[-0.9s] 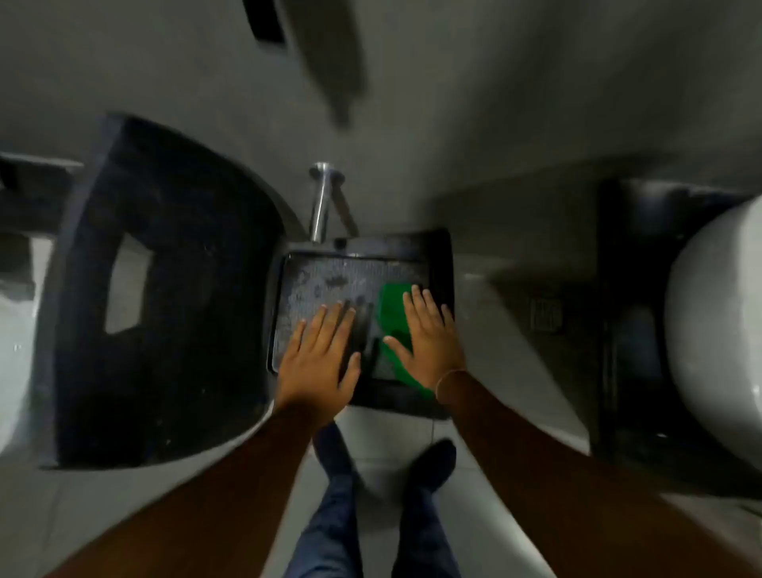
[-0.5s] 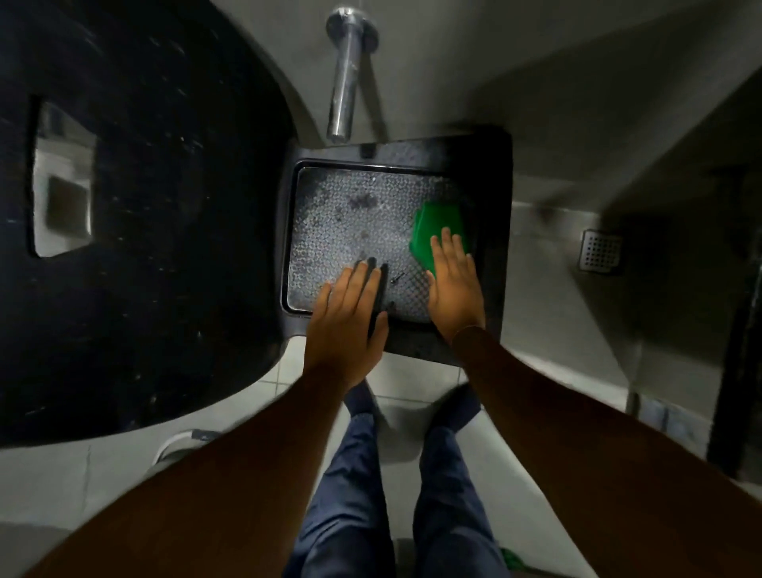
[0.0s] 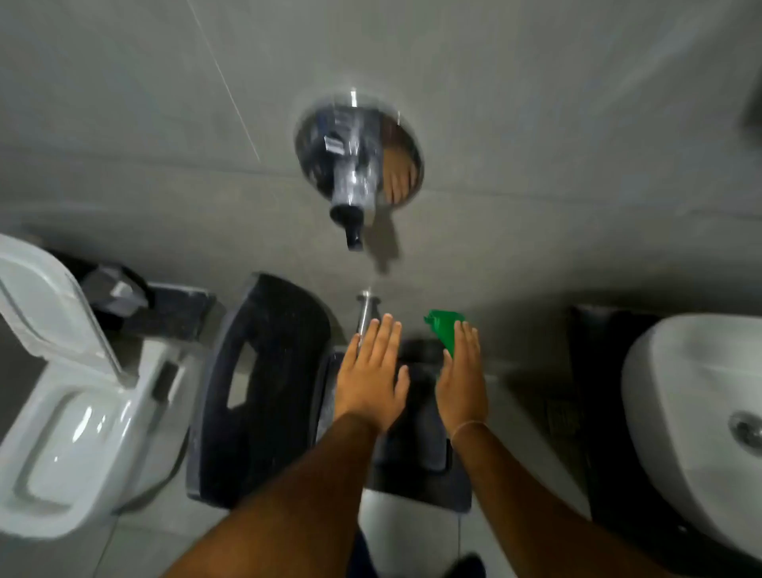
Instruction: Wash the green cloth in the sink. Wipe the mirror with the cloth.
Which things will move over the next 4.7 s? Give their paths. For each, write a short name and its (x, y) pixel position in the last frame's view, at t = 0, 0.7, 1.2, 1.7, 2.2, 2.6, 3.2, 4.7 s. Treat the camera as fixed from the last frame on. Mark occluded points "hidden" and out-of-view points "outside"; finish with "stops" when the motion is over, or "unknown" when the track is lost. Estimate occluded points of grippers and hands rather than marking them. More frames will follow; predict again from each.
green cloth: (444, 330) hidden hidden outside hidden hidden hidden hidden

